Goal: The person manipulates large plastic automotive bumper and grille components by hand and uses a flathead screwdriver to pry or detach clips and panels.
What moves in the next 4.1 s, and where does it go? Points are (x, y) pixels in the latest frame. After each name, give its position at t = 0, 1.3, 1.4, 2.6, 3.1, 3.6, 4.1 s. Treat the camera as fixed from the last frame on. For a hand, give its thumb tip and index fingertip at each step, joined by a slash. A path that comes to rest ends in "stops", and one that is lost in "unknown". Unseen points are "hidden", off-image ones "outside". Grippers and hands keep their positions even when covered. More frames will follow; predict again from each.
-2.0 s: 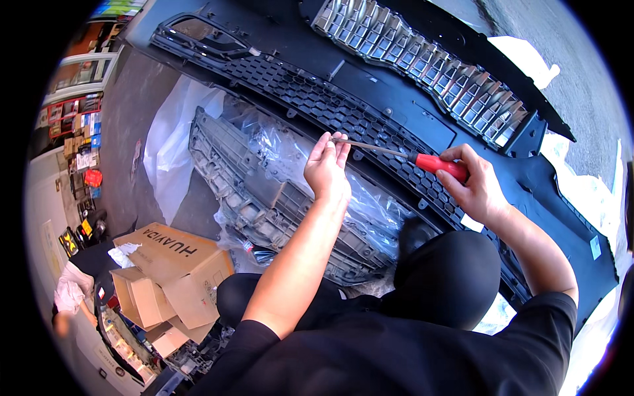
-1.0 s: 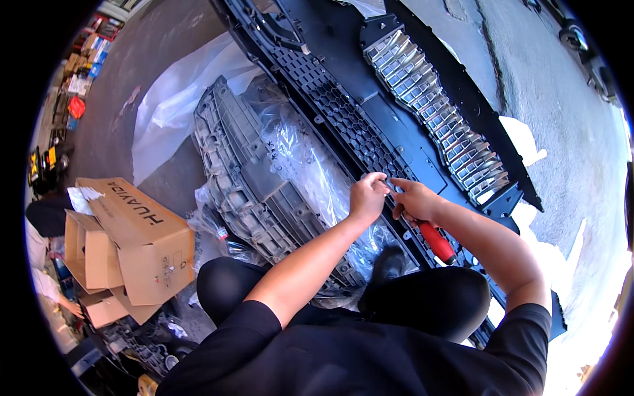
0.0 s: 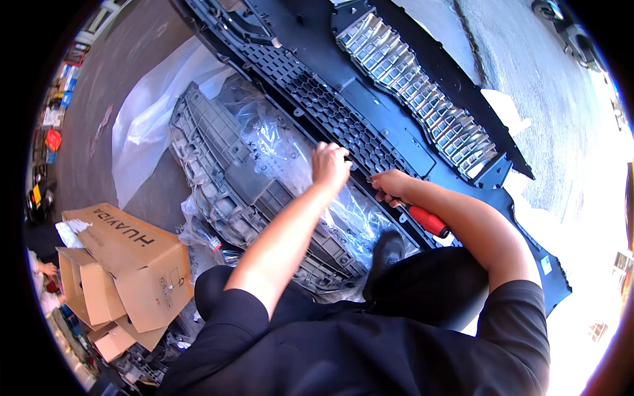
red-handled screwdriver: (411, 210) (393, 204) (392, 204) (382, 180) (391, 175) (387, 158) (382, 157)
left hand: (351, 164)/(347, 158) (348, 166)/(344, 165) (347, 167)/(344, 165) (347, 157)/(347, 156) (371, 165)/(390, 174) (393, 149)/(405, 155) (377, 154)/(393, 151)
right hand: (374, 185)/(368, 182) (363, 178)/(354, 172) (361, 176)/(353, 173) (354, 170)/(356, 173) (362, 166)/(364, 172) (413, 166)/(395, 154) (388, 151)/(391, 142)

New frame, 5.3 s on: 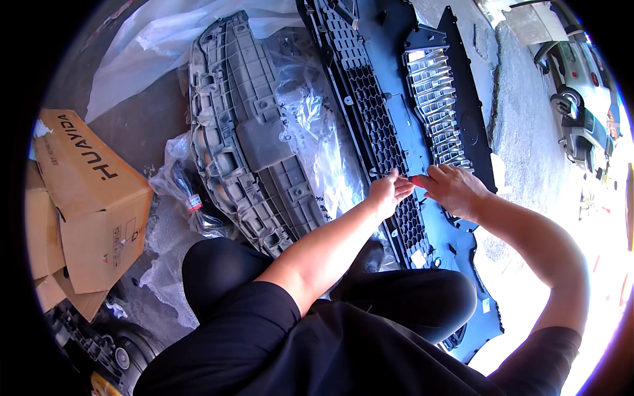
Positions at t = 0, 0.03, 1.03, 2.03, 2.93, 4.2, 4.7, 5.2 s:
red-handled screwdriver: (414, 180) (413, 180) (406, 180) (404, 185) (404, 189) (401, 185) (402, 188) (399, 181)
left hand: (389, 170)/(398, 180) (386, 171)/(395, 181) (362, 173)/(356, 173) (364, 176)/(358, 174) stops
right hand: (423, 191)/(426, 177) (423, 194)/(424, 180) (408, 189)/(417, 179) (405, 186)/(410, 184) (409, 194)/(411, 186) (405, 189)/(401, 187) (407, 194)/(403, 187) (408, 193)/(405, 185)

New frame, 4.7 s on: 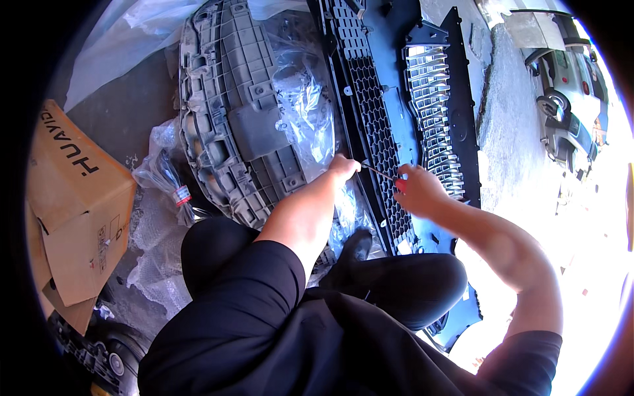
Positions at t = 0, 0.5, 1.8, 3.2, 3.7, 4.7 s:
red-handled screwdriver: (398, 182) (395, 175) (393, 182) (391, 175) (386, 179) (437, 183)
left hand: (358, 168)/(350, 166) (359, 168)/(350, 166) (355, 168)/(347, 166) (352, 167)/(347, 166) (349, 170)/(347, 166) (344, 137)/(339, 143)
right hand: (403, 189)/(399, 182) (404, 188)/(401, 180) (397, 195)/(397, 186) (396, 189)/(396, 184) (395, 196)/(391, 193) (436, 198)/(438, 183)

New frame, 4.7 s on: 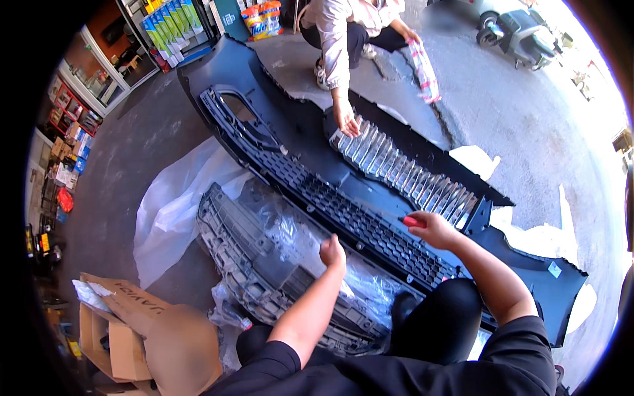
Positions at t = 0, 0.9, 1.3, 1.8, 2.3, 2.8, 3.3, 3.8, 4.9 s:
red-handled screwdriver: (405, 221) (418, 249) (424, 233) (384, 239) (336, 308) stops
left hand: (338, 237)/(340, 242) (308, 259)/(307, 260) (268, 290)/(265, 289) (248, 302)/(247, 306) (297, 329)/(302, 334) (303, 341)/(299, 338) stops
right hand: (410, 233)/(411, 219) (423, 256)/(419, 250) (425, 239)/(428, 233) (395, 245)/(390, 236) (340, 306)/(340, 299) stops

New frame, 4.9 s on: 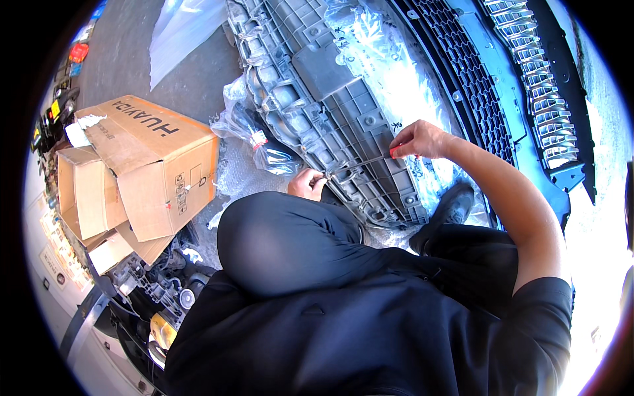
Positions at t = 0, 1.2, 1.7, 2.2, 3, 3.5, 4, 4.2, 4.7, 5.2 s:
red-handled screwdriver: (388, 154) (375, 161) (376, 159) (379, 161) stops
left hand: (324, 179)/(320, 175) (323, 178)/(321, 174) (325, 178)/(322, 174) (325, 178)/(322, 175) (325, 174)/(329, 185) stops
right hand: (396, 154)/(394, 151) (374, 162)/(402, 166) (377, 155)/(395, 155) (382, 168)/(401, 160) (383, 156)/(407, 160) (378, 155)/(407, 163) (379, 161)/(411, 163) (383, 167)/(407, 159) (381, 145)/(403, 159) (386, 172)/(407, 153)

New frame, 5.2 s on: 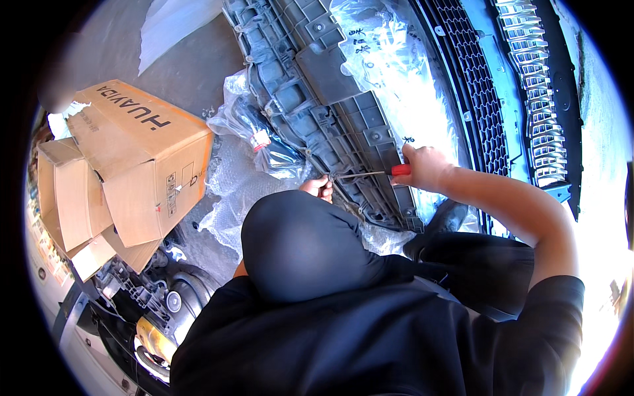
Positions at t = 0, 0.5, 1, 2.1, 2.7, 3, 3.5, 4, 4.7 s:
left hand: (328, 175)/(327, 185) (327, 177)/(326, 185) (321, 176)/(325, 188) (320, 173)/(326, 183) (288, 164)/(296, 175) (300, 152)/(299, 153) (313, 161)/(319, 163) (318, 175)/(327, 169) (318, 175)/(327, 169)
right hand: (393, 184)/(414, 166) (390, 172)/(420, 181) (389, 168)/(416, 177) (391, 181)/(414, 179) (398, 168)/(423, 175) (395, 157)/(416, 166) (403, 165)/(410, 152) (395, 161)/(412, 175) (396, 175)/(406, 162)

